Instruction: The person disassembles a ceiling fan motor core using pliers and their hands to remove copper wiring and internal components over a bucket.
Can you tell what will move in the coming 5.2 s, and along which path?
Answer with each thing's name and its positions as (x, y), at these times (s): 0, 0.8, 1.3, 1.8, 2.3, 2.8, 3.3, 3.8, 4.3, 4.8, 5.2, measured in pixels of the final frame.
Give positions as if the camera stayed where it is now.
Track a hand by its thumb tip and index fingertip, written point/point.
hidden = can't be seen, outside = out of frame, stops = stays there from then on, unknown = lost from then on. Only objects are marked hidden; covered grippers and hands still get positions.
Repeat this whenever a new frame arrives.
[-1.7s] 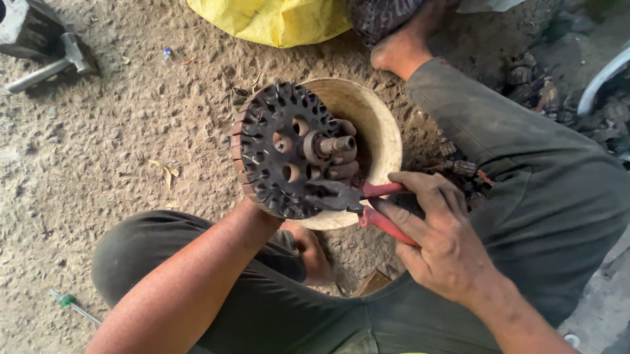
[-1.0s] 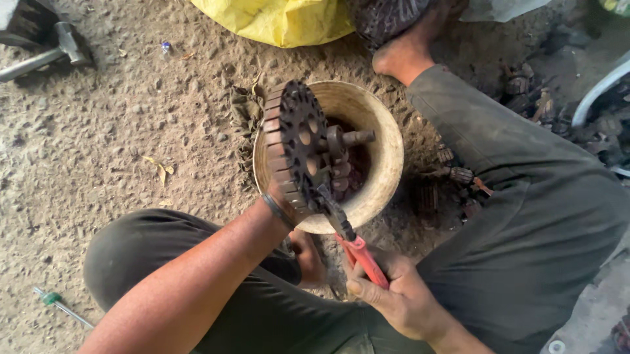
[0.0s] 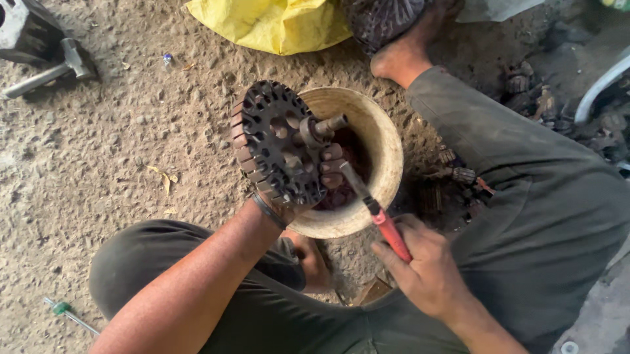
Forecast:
round slotted fan motor core: (282, 144) (294, 151) (275, 150) (296, 154) (281, 149) (279, 153) (298, 160) (318, 173) (321, 170) (266, 144) (300, 164)
red-handled pliers: (378, 214) (365, 201) (380, 221) (370, 204) (393, 220) (397, 221) (389, 228) (378, 207) (354, 216) (379, 219) (379, 226)
left hand: (306, 132)/(329, 131) (304, 136)/(325, 142) (298, 131)/(331, 137) (282, 124)/(324, 122) (305, 137)/(346, 130) (296, 131)/(344, 136) (306, 141)/(330, 137) (315, 127)/(341, 149) (307, 133)/(334, 147) (269, 124)/(311, 134) (289, 139)/(326, 141)
right hand: (378, 249)/(387, 236) (381, 231)/(385, 210) (389, 258)/(390, 229) (395, 242)/(386, 211) (399, 259)/(403, 239) (421, 262)/(411, 229) (406, 281)/(387, 258) (392, 258)/(383, 238) (361, 250)/(353, 273) (373, 259)/(371, 266) (389, 262)/(382, 251)

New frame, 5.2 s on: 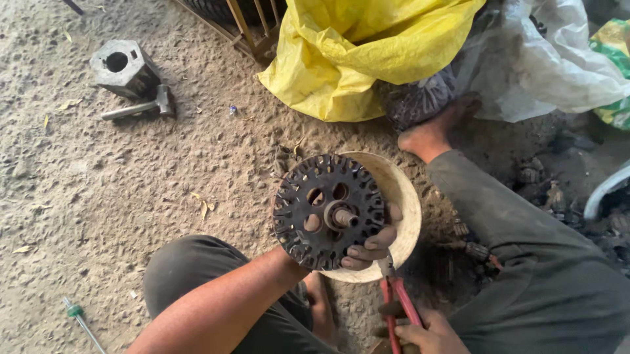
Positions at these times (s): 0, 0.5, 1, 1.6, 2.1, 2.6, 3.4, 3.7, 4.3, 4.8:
round slotted fan motor core: (329, 211) (319, 215) (323, 208) (315, 197) (326, 201) (322, 201) (321, 207) (319, 203) stops
red-handled pliers: (392, 283) (397, 284) (397, 292) (405, 289) (399, 285) (393, 292) (397, 272) (395, 281) (405, 285) (411, 283)
left hand: (323, 188)/(353, 194) (315, 192)/(343, 194) (316, 181)/(347, 178) (333, 163)/(395, 175) (327, 186)/(338, 172) (331, 198)/(337, 185) (334, 195)/(345, 187) (330, 190)/(342, 184) (325, 186)/(340, 183) (327, 182)/(343, 181)
right hand: (400, 321)/(393, 310) (415, 339)/(388, 311) (419, 349)/(389, 320) (424, 348)/(410, 303) (416, 334)/(411, 312) (395, 335)/(393, 342) (405, 307)/(415, 303) (398, 322)/(396, 332) (415, 328)/(417, 292) (437, 330)/(427, 292)

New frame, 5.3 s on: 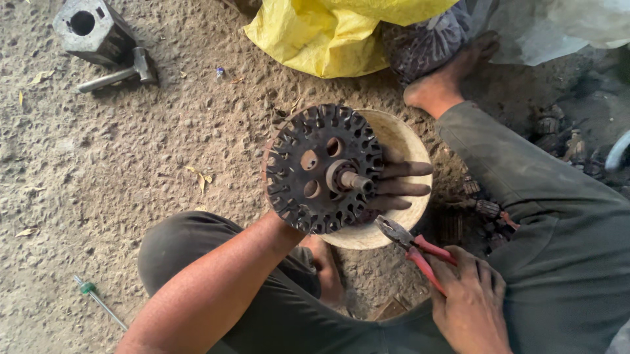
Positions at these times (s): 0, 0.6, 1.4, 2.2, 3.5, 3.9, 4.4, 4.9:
round slotted fan motor core: (324, 168) (367, 170) (369, 188) (371, 195) (372, 200) stops
red-handled pliers: (414, 247) (415, 250) (463, 228) (449, 221) (452, 229) (460, 226) stops
left hand: (326, 145)/(346, 146) (341, 127)/(343, 138) (348, 134)/(345, 153) (365, 148)/(351, 157) (372, 155)/(350, 165) (372, 156)/(355, 164) (372, 159)/(352, 165) (374, 163)/(353, 166)
right hand: (433, 289)/(433, 255) (427, 290)/(421, 253) (450, 263)/(449, 250) (443, 251)/(454, 253) (447, 259)/(457, 249) (458, 253)/(472, 254) (463, 261)/(464, 245) (467, 259)/(478, 250)

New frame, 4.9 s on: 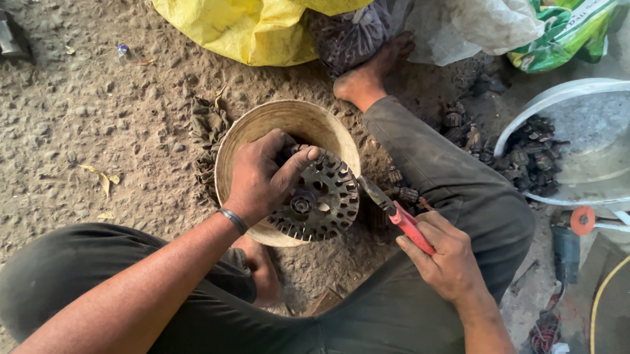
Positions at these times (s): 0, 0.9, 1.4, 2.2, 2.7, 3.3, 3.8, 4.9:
round slotted fan motor core: (309, 194) (308, 166) (306, 169) (347, 178) (352, 177) (350, 186) (353, 185) (355, 181)
red-handled pliers: (397, 214) (390, 202) (337, 236) stops
left hand: (315, 153)/(293, 158) (274, 119)/(278, 148) (274, 122)/(274, 149) (263, 111)/(313, 131) (298, 144)/(311, 143) (304, 180)/(295, 176) (296, 173)/(290, 171) (307, 164)/(307, 167)
right hand: (401, 242)/(410, 232) (393, 229)/(405, 227) (389, 219)/(393, 206) (385, 187)/(370, 174) (391, 189)/(380, 172) (385, 198)/(376, 181) (389, 195)/(378, 184) (393, 193)/(379, 175)

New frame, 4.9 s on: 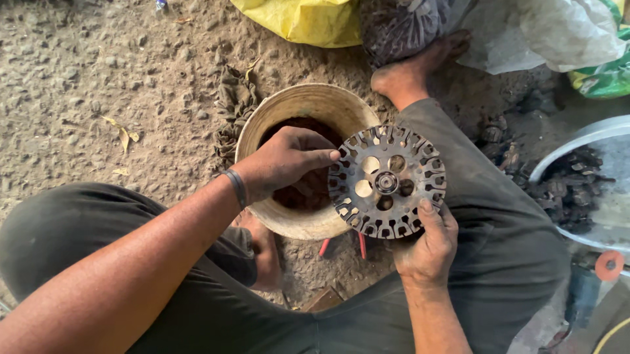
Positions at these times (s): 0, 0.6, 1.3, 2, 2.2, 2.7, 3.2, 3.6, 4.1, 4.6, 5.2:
round slotted fan motor core: (387, 182) (374, 185) hidden hidden hidden hidden hidden hidden hidden hidden hidden
orange-handled scissors: hidden hidden hidden hidden hidden (457, 219) (457, 219) (457, 219) (457, 219) (446, 204) (411, 219)
left hand: (340, 156)/(338, 159) (333, 166)/(331, 163) (325, 190)/(332, 177) (327, 191)/(331, 167) (305, 171)/(305, 138) (260, 172)/(263, 140) (271, 162)/(273, 141) (260, 167)/(262, 140) (259, 166)/(263, 140) (265, 171)/(268, 149) (263, 169)/(266, 145)
right hand: (427, 203)/(413, 181) (414, 197)/(399, 186) outside (508, 158)/(521, 145) (466, 170)/(472, 154) (459, 146)/(467, 108) (391, 255)/(392, 253) (381, 235)/(384, 235) (382, 233)/(385, 234) (409, 212)/(426, 204) (378, 232)/(387, 223)

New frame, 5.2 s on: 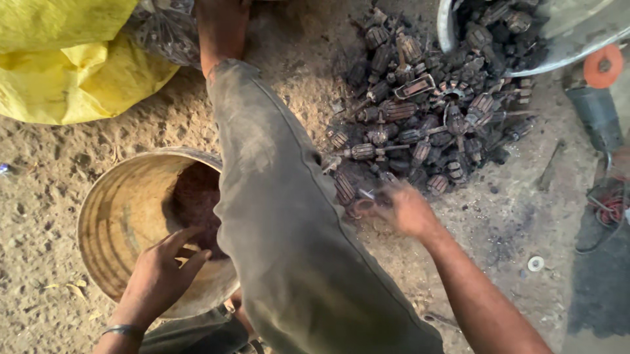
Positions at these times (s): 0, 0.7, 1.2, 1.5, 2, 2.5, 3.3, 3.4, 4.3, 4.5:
orange-handled scissors: (372, 204) (396, 208) stops
small black toothed motor core: hidden (475, 104) (430, 158) (446, 168) stops
small scrap of copper wire: hidden hidden hidden hidden hidden (516, 72) (230, 248) (217, 248) hidden hidden
left hand: (207, 253)/(198, 227) (212, 253)/(200, 230) (211, 252)/(200, 229) (209, 256)/(196, 230) (212, 258)/(201, 236) (237, 272)/(224, 235) (227, 255)/(230, 230) (214, 254)/(217, 238) (231, 245)/(220, 220) (226, 250)/(213, 225)
right hand: (375, 209)/(380, 192) (453, 108)/(485, 83) (414, 176)/(427, 162) (413, 181)/(424, 175) (494, 90)/(503, 81) (507, 76)/(509, 71) (249, 248)/(245, 242) (222, 248)/(212, 241) (542, 151)/(540, 154) (469, 185)/(478, 178)

